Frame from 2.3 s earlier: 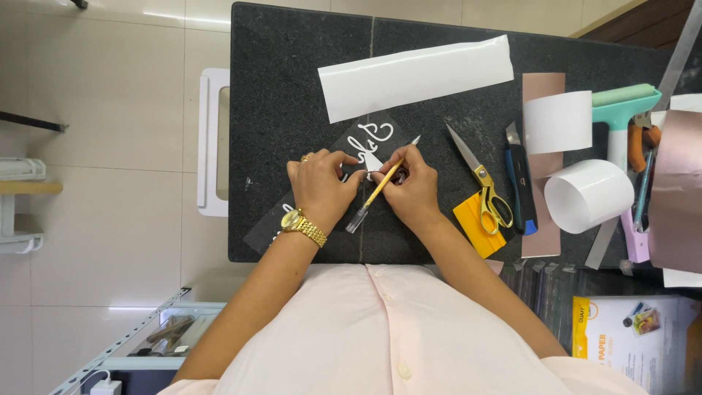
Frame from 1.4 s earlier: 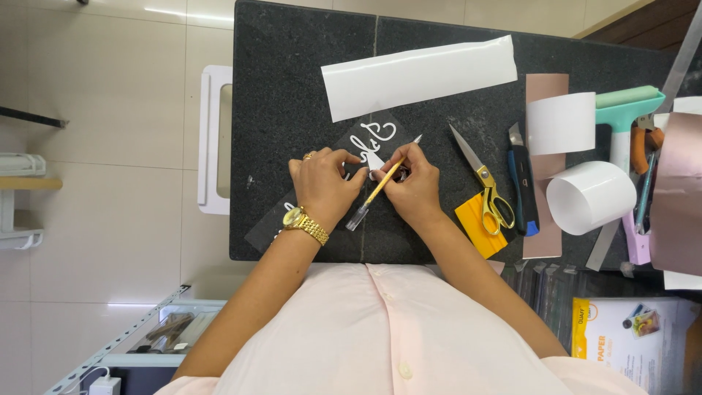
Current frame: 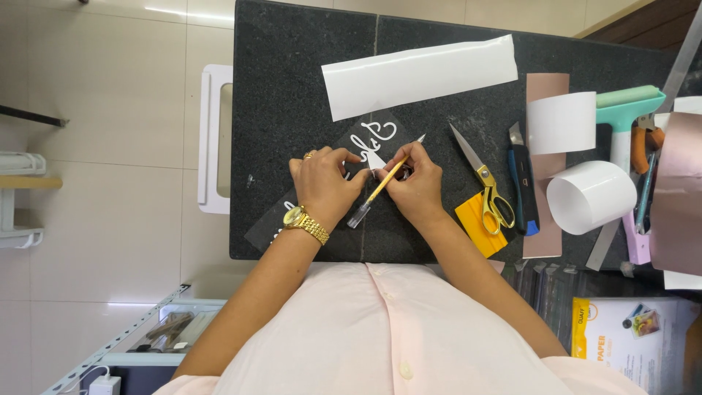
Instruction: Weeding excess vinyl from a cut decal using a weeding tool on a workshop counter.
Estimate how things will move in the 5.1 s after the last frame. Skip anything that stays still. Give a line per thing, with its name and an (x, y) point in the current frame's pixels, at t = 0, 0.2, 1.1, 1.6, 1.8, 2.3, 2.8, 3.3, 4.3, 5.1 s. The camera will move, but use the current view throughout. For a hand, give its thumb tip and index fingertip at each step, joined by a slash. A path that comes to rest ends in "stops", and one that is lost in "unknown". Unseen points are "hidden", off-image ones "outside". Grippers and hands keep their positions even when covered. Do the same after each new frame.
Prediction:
yellow weeding pen: (386, 180) (386, 180) (390, 179) (390, 179) (390, 179) (396, 174) (402, 170) (404, 168) (393, 171) (396, 174)
left hand: (366, 172)/(357, 164) (366, 172)/(358, 163) (365, 172)/(358, 164) (363, 173)/(357, 163) (362, 173)/(358, 163) (362, 173)/(358, 163) (364, 174)/(358, 164) (364, 173)/(357, 163) (364, 172)/(358, 165) (331, 173)/(339, 161)
right hand: (378, 173)/(396, 162) (378, 172)/(395, 162) (377, 173)/(397, 160) (379, 170)/(400, 160) (375, 170)/(398, 159) (386, 165)/(404, 154) (392, 163)/(410, 151) (393, 160)/(412, 150) (378, 174)/(401, 154) (382, 171)/(405, 156)

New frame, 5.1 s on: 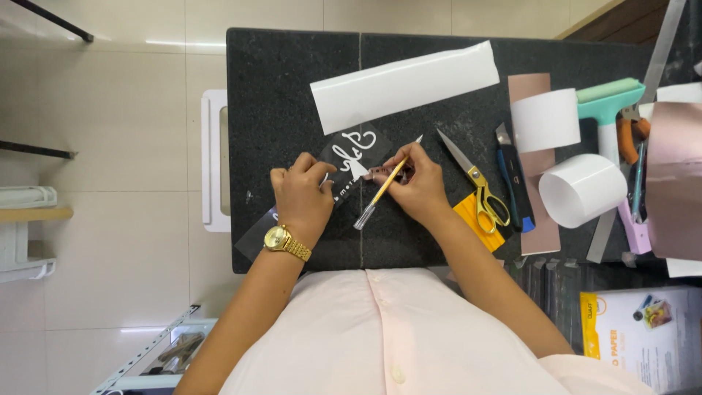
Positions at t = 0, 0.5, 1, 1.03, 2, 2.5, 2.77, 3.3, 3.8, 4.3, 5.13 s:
yellow weeding pen: (388, 181) (389, 189) (377, 199) (377, 200) (369, 180) (370, 183) (377, 185) (379, 190) (373, 175) (374, 174) (373, 185)
clear decal sheet with white lettering: (313, 190) (314, 192) (314, 193) (315, 193) (314, 191) (313, 190) (313, 187) (312, 188) (313, 186) (315, 177) (313, 155)
narrow rose-gold and white vinyl strip: (377, 173) (377, 178) (370, 184) (370, 183) (359, 172) (359, 174) (369, 179) (370, 183) (365, 171) (368, 170) (370, 180)
left hand: (325, 185)/(332, 172) (329, 184)/(338, 184) (340, 187)/(342, 182) (341, 187)/(345, 182) (355, 193)/(353, 181) (359, 187)/(353, 180) (359, 188)/(352, 180) (358, 188)/(352, 179) (358, 186)/(354, 178) (357, 188)/(355, 187) (348, 209)/(354, 200)
right hand: (374, 179)/(395, 163) (380, 180)/(396, 171) (367, 189)/(381, 181) (368, 189)/(381, 182) (366, 172)/(366, 164) (369, 183)/(368, 168) (367, 186)/(372, 173) (364, 186)/(379, 177) (367, 180)/(369, 162) (366, 177)/(369, 160) (364, 187)/(372, 169)

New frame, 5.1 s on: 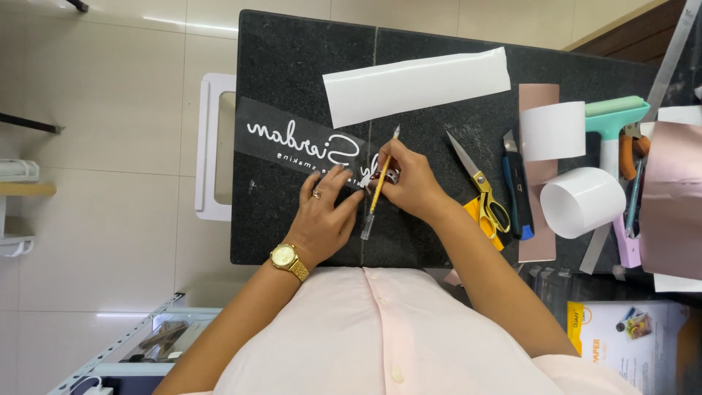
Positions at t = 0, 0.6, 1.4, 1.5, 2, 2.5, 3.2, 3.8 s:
yellow weeding pen: (381, 182) (375, 198) (377, 208) (377, 207) (383, 200) stops
narrow rose-gold and white vinyl strip: (378, 177) (374, 186) (375, 195) (375, 195) (375, 185) stops
left hand: (355, 204)/(362, 196) (356, 218)/(361, 198) (354, 219)/(363, 202) (351, 218)/(363, 202) (351, 219)/(362, 202) (356, 222)/(364, 200) stops
right hand: (371, 183)/(381, 166) (366, 199)/(377, 184) (368, 208)/(378, 197) (367, 207)/(378, 196) (372, 192)/(385, 184) (373, 187)/(389, 178) (369, 190)/(382, 183) (370, 190)/(384, 182)

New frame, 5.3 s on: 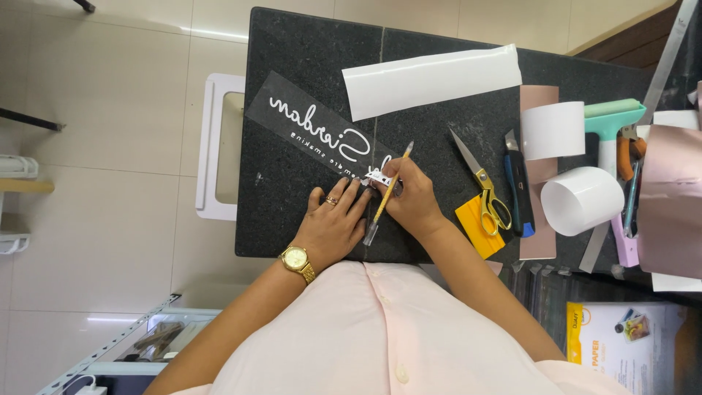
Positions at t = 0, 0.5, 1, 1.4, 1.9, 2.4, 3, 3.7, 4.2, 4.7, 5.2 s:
yellow weeding pen: (388, 193) (390, 191) (391, 196) (390, 203) (390, 207) (487, 172) (449, 154) stops
clear decal sheet with white lettering: (331, 140) (331, 140) (334, 138) (339, 137) (339, 142) (350, 148) (349, 148) (344, 150) stops
gold-handled scissors: (483, 179) (483, 179) (483, 179) (483, 179) (483, 179) (483, 179) (483, 179) (483, 212) (439, 214) (427, 210) (426, 210)
narrow rose-gold and white vinyl strip: (380, 177) (380, 177) (380, 180) (379, 186) (378, 189) (401, 188) (387, 146) stops
left hand: (363, 221)/(370, 192) (362, 225)/(373, 190) (355, 204)/(366, 177) (358, 194)/(362, 171) (371, 191)/(374, 187) (371, 189)/(379, 179) (369, 201)/(383, 177) (367, 199)/(379, 176) stops
right hand: (376, 182)/(390, 177) (375, 181)/(392, 175) (377, 186)/(393, 181) (375, 193)/(392, 188) (382, 195)/(391, 189) (458, 152)/(445, 161) (480, 219)/(490, 199) (501, 250)/(488, 217) (470, 248)/(458, 222) (458, 239)/(443, 217) (459, 242)/(444, 222)

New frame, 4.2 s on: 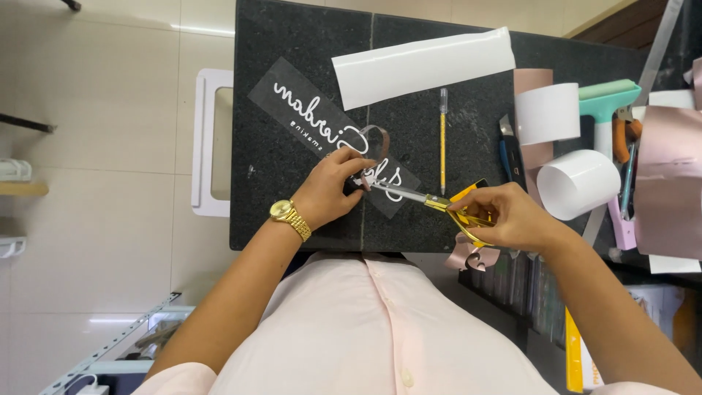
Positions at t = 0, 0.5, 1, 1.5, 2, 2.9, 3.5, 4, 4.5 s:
clear decal sheet with white lettering: (333, 137) (332, 137) (334, 137) (338, 136) (351, 139) (353, 166) (342, 177) (348, 156) (343, 154)
gold-handled scissors: (434, 202) (422, 197) (421, 198) (483, 166) stops
narrow rose-gold and white vinyl strip: (381, 134) (379, 136) (377, 134) (373, 127) (401, 131) (489, 253) (480, 255) stops
left hand: (358, 192)/(373, 164) (356, 192)/(374, 165) (357, 192)/(374, 164) (362, 192)/(377, 147) (361, 192)/(387, 152) (355, 185)/(372, 166) (352, 177)/(367, 161) (274, 142)/(313, 128) (232, 144)/(303, 138)
right hand: (466, 235)/(453, 209) (454, 226)/(438, 204) (454, 229)/(439, 209) (476, 203)/(482, 188) (391, 145)/(390, 143) (479, 248)/(501, 255) (433, 218)/(419, 203) (404, 185)/(406, 181) (414, 184)/(401, 180)

